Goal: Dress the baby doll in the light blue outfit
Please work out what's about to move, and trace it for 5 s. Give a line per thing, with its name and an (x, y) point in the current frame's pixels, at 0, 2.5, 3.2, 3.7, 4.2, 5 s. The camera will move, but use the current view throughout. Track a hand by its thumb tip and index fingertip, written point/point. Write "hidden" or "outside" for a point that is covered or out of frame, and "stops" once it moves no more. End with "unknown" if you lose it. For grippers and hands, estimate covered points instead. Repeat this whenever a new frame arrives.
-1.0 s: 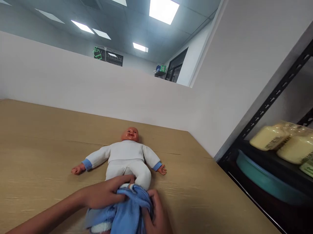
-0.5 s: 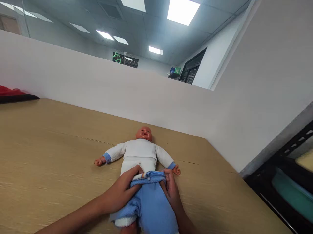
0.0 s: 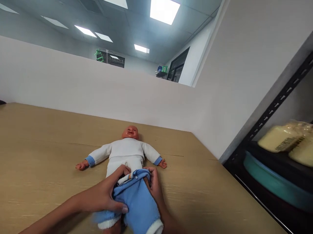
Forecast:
light blue overalls: (133, 200) (137, 198) (129, 195) (137, 197) (135, 201) (139, 197)
left hand: (128, 211)/(132, 181) (129, 207)/(133, 171) (128, 182)/(134, 169) (125, 220)/(134, 180) (126, 224)/(141, 179) (130, 209)/(137, 174)
right hand: (144, 175)/(145, 172) (147, 177)/(146, 166) (145, 187)/(140, 180) (151, 198)/(143, 185) (153, 197)/(145, 180) unknown

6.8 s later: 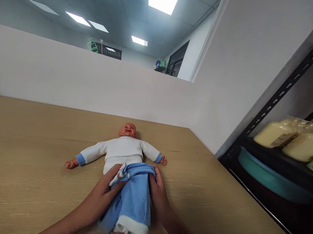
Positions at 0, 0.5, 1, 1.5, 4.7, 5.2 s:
light blue overalls: (131, 196) (132, 191) (133, 182) (128, 174) (125, 168) (122, 167)
left hand: (127, 177)/(127, 164) (131, 172)/(132, 164) (131, 165)/(128, 161) (109, 163)/(113, 159) (112, 154)/(126, 158) unknown
right hand: (148, 171)/(147, 166) (148, 164)/(146, 162) (145, 158)/(142, 160) (138, 156)/(139, 156) unknown

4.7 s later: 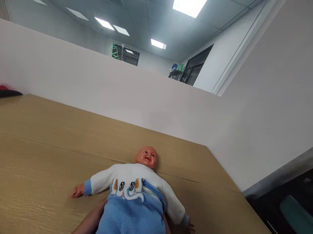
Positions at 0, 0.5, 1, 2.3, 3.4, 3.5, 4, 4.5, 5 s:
baby doll in white top: (135, 190) (133, 187) (132, 183) (130, 182) (128, 189) (127, 189) (127, 189) (128, 194) (129, 192)
light blue overalls: (132, 212) (129, 208) (125, 205) (117, 194) (116, 207) (115, 205) (120, 198) (126, 199) (124, 203)

